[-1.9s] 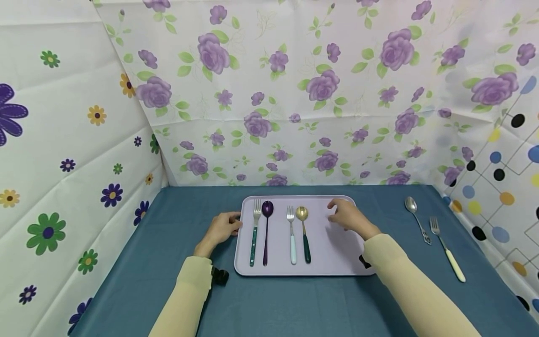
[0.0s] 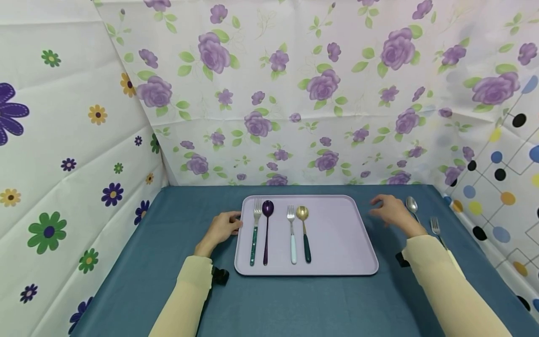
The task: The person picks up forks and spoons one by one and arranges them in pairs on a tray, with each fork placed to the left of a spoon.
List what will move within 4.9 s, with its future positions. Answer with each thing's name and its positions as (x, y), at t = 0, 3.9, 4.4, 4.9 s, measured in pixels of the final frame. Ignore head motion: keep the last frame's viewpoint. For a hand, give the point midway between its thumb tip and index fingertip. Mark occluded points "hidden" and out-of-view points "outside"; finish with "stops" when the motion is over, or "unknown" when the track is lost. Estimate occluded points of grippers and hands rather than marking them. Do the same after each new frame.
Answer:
fork with cream handle: (446, 249) (446, 248) (435, 242) (422, 235)
right hand: (365, 208) (433, 231) (422, 223) (410, 219)

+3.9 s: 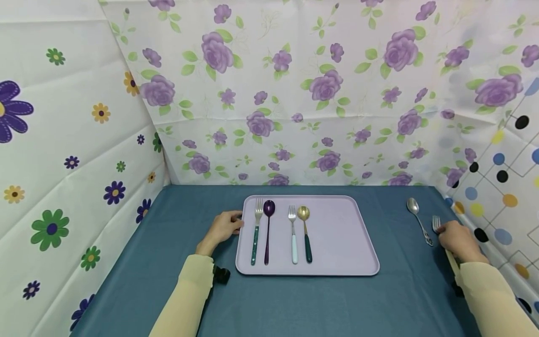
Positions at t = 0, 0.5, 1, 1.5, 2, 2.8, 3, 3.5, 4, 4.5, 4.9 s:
fork with cream handle: (448, 249) (437, 243) (424, 236) (412, 231) (397, 227) (385, 226) (381, 225) (372, 225) (364, 226) (357, 227) (352, 228)
right hand: (434, 232) (424, 224) (412, 220) (401, 217) (387, 214) (374, 214) (371, 214) (362, 213) (356, 213) (348, 214) (344, 215)

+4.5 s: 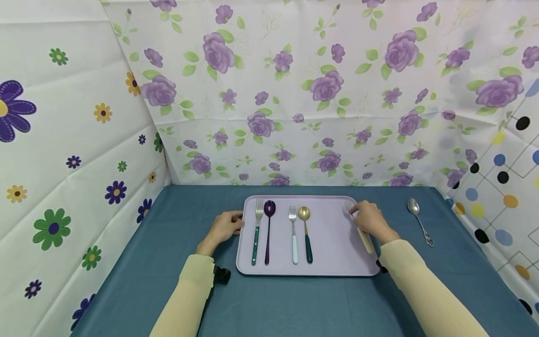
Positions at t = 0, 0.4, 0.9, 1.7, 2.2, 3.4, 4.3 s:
fork with cream handle: (358, 227) (353, 228) (348, 228) (339, 230) (335, 231) (332, 234) (332, 234)
right hand: (349, 215) (344, 215) (339, 216) (331, 217) (327, 219) stops

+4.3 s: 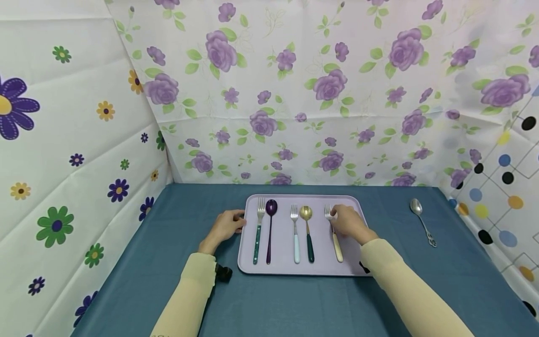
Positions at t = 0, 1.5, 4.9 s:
right hand: (328, 217) (371, 211) (413, 221)

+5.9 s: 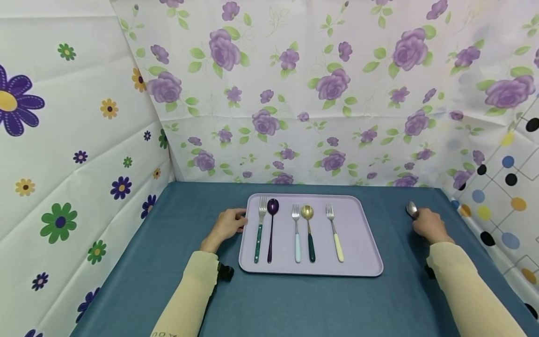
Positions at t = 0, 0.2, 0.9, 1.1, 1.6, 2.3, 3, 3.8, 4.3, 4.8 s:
silver spoon with ornate handle: (420, 223) (419, 223) (402, 216) (399, 216) (388, 214) (373, 215) (361, 221) (351, 226) (348, 228) (347, 230)

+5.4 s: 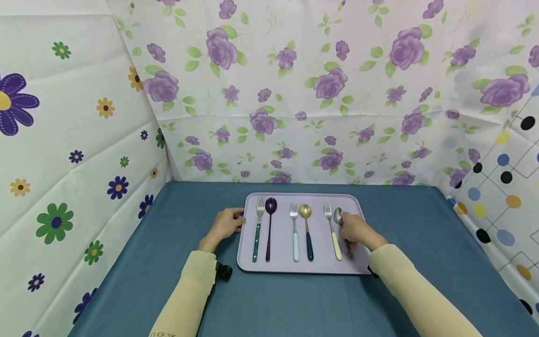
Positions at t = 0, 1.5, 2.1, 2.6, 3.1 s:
left hand: (243, 213) (245, 207) (274, 182) (287, 174) (292, 174)
right hand: (338, 227) (328, 210) (313, 188) (311, 179) (308, 175)

